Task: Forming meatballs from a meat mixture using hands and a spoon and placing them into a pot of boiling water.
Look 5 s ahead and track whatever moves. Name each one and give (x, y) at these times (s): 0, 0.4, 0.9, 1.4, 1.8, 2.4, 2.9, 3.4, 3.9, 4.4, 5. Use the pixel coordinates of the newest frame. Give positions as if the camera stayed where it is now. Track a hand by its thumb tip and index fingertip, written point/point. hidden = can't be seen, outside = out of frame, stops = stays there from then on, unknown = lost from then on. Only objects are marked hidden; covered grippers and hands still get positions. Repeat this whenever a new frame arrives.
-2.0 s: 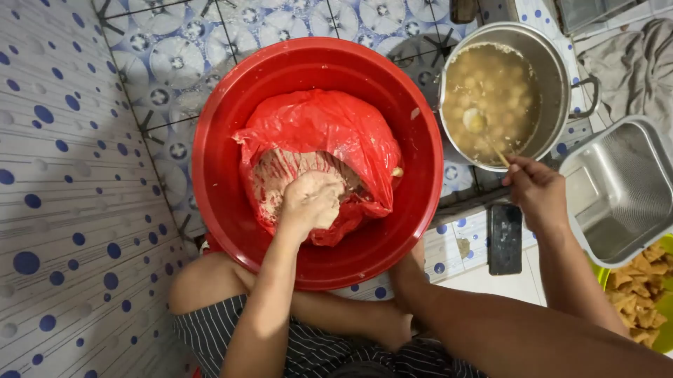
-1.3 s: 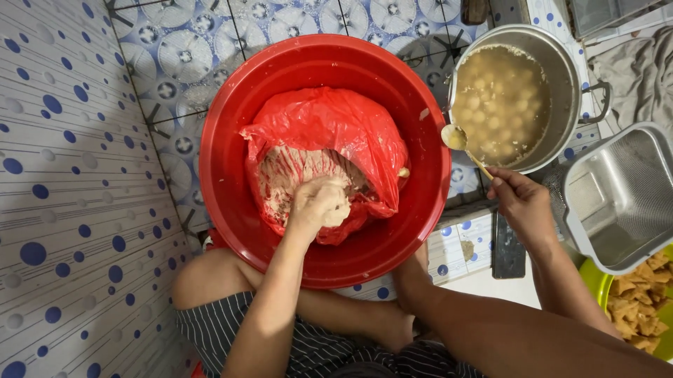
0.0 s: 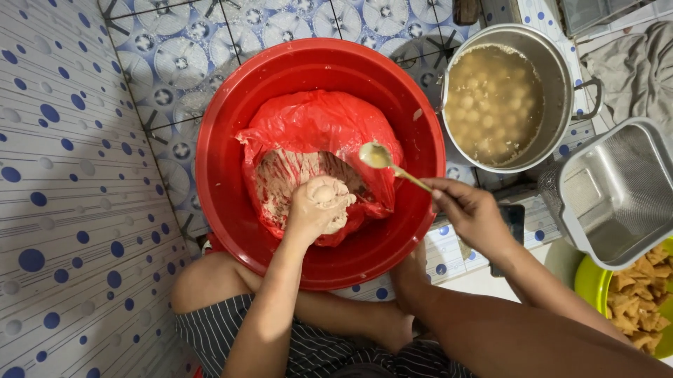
gold metal spoon: (400, 171) (363, 179) (352, 194) (399, 176) (491, 149) (409, 182) (378, 210) (383, 214) stops
handful of meat paste: (332, 206) (336, 213) (337, 216) (331, 192) (324, 194) (332, 212) (346, 197) (326, 200) (334, 199) (336, 206) (338, 199)
pale meatball: hidden (318, 192) (321, 189) (376, 160) (477, 135) hidden hidden hidden hidden hidden hidden
left hand: (351, 204)/(340, 186) (348, 198)/(334, 194) (350, 192)/(337, 189) (334, 194)/(334, 194) (335, 199)/(332, 200) (334, 183)/(322, 188) (361, 201)/(359, 183) (337, 178)/(327, 186) (343, 187)/(342, 181) (349, 199)/(338, 198) (355, 200)/(351, 184)
right hand: (433, 195)/(420, 181) (404, 204)/(391, 191) (388, 213)/(370, 202) (432, 198)/(423, 189) (507, 178)/(502, 167) (440, 206)/(428, 190) (408, 220)/(399, 215) (414, 225)/(404, 219) stops

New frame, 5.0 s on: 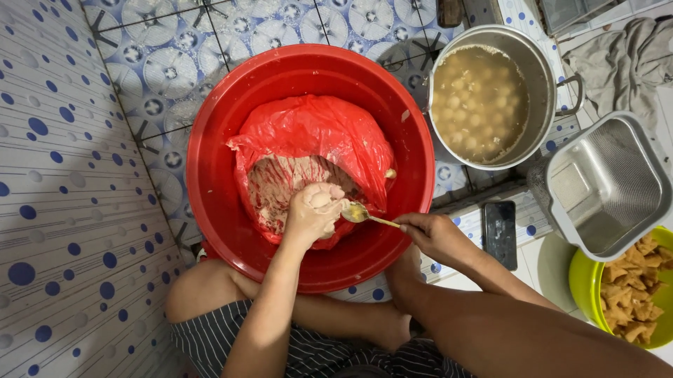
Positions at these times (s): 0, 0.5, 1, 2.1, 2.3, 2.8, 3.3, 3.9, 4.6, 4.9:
gold metal spoon: (373, 218) (373, 218) (375, 219) (351, 189) (348, 190) (357, 205) (473, 149) (480, 138) (372, 218) (371, 221)
handful of meat paste: (327, 205) (326, 208) (327, 212) (335, 214) (331, 214) (323, 214) (314, 198) (313, 201) (324, 210) (329, 207)
pale meatball: hidden hidden (313, 198) (319, 198) (316, 196) (333, 195) (463, 131) hidden hidden hidden
left hand: (344, 205)/(340, 189) (325, 187)/(320, 196) (338, 199)/(331, 204) (346, 207)/(339, 209) (332, 187)/(330, 197) (333, 200)/(329, 196) (320, 192)/(317, 199) (320, 196)/(316, 203) (286, 172)/(299, 203) (278, 177)/(328, 172)
right hand: (406, 228)/(396, 225) (405, 227)/(395, 223) (406, 230)/(397, 225) (390, 206)/(378, 195) (387, 210)/(375, 197) (388, 221)/(379, 216) (490, 179)/(485, 171) (494, 165)/(489, 154) (398, 226)/(390, 221) (400, 227)/(390, 226)

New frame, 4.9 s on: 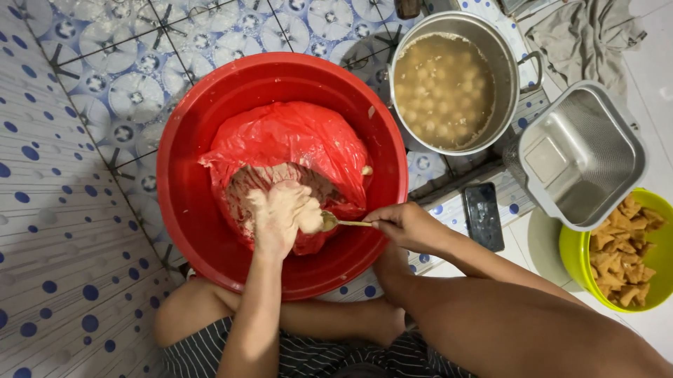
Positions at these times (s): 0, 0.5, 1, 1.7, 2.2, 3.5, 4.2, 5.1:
handful of meat paste: (302, 213) (292, 207) (293, 217) (293, 224) (295, 221) stops
left hand: (246, 190)/(298, 179) (312, 199)/(300, 191) (300, 202)/(291, 203) (303, 211)/(286, 205) (297, 204)/(302, 212) (308, 210)/(306, 202) (308, 208)/(307, 203) (305, 202)/(306, 209)

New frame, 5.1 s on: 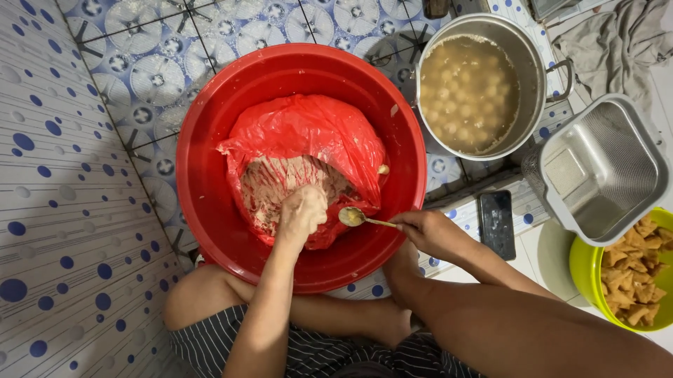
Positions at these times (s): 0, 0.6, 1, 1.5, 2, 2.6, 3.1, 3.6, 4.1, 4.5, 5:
gold metal spoon: (371, 220) (348, 181) (338, 190) (344, 209) (461, 148) (504, 142) (372, 222) (369, 216) (371, 223) stops
handful of meat paste: (312, 208) (318, 206) (322, 213) (315, 217) (313, 202) (316, 204) (327, 210) (337, 201) (305, 195) (313, 193) (317, 196)
pale meatball: hidden hidden (305, 197) (319, 202) (449, 129) hidden hidden hidden hidden hidden hidden
left hand: (323, 194)/(324, 200) (335, 206)/(325, 193) (332, 192)/(321, 202) (324, 206)/(320, 196) (320, 199)/(318, 201) (326, 202)/(321, 204) (338, 200)/(322, 197) (358, 203)/(358, 200) (321, 186)/(304, 178) (323, 182)/(318, 187) (333, 192)/(325, 185)
right hand: (400, 228)/(391, 225) (388, 201)/(376, 189) (374, 208)/(362, 196) (377, 221)/(366, 219) (479, 176)/(475, 167) (517, 170)/(511, 160) (396, 227)/(387, 225) (397, 221)/(387, 223) (401, 229)/(391, 227) stops

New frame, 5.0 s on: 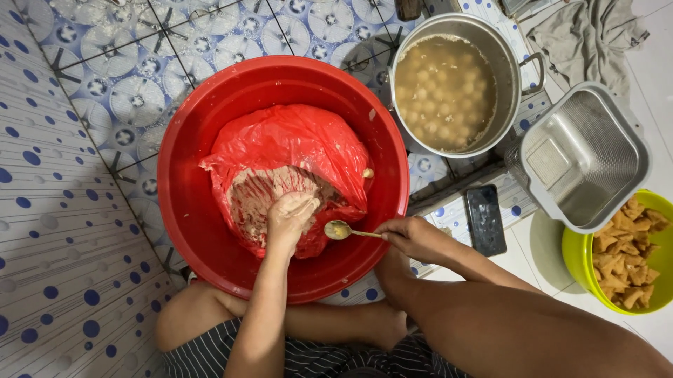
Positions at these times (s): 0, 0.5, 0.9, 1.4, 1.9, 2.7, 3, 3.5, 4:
gold metal spoon: (356, 233) (356, 233) (356, 231) (355, 232) (361, 209) (310, 202) (307, 201) (318, 215) (420, 141)
handful of meat paste: (300, 207) (299, 206) (297, 207) (289, 211) (298, 221) (297, 213) (302, 222) (301, 225) (292, 209)
pale meatball: hidden hidden hidden hidden hidden hidden (286, 210) (293, 212) (400, 126)
left hand: (316, 202)/(308, 195) (316, 196)/(301, 198) (310, 197)/(304, 197) (301, 197)/(302, 202) (302, 200)/(297, 206) (318, 211)/(305, 205) (313, 207)/(304, 213) (310, 214)/(303, 205) (302, 208)/(299, 210)
right hand: (386, 238)/(377, 237) (386, 239)/(376, 237) (386, 237)/(375, 236) (385, 238)/(376, 235) (391, 221)/(382, 213) (355, 215)/(341, 205) (350, 217)/(336, 206) (352, 225)/(340, 225) (441, 158)/(436, 166)

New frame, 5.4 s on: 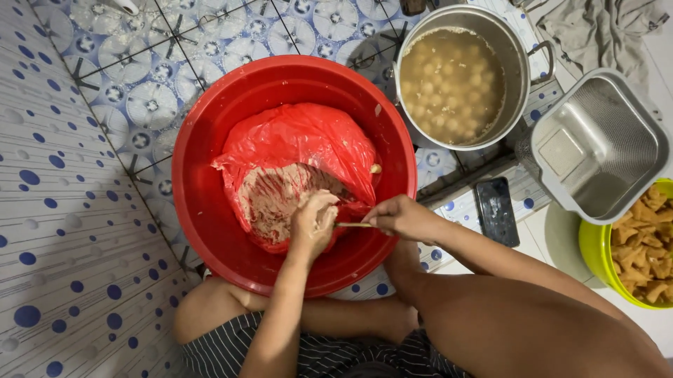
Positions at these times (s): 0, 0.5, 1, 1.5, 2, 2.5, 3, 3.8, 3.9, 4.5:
gold metal spoon: (346, 224) (356, 220) (361, 228) (362, 227) (363, 227) (364, 228) (361, 196) (319, 195) (319, 197) (335, 210)
handful of meat paste: (320, 207) (289, 203) (289, 205) (300, 204) (301, 208) (303, 213) (301, 208) (309, 213) stops
pale meatball: hidden hidden hidden hidden hidden hidden hidden (293, 205) (292, 205) (309, 203)
left hand: (335, 209)/(336, 202) (284, 187)/(281, 186) (312, 195)/(298, 200) (323, 200)/(311, 190) (316, 203)/(317, 202) (319, 211)/(309, 208) (309, 196)/(313, 199) (320, 206)/(314, 206) (321, 206)/(313, 205) (322, 211)/(316, 203)
right hand: (374, 222)/(368, 222) (385, 223)/(377, 222) (387, 231)/(381, 230) (391, 230)/(382, 231) (392, 231)/(383, 231) (392, 231)/(384, 231) (393, 210)/(384, 204) (358, 209)/(345, 199) (357, 210)/(343, 201) (367, 219)/(359, 217)

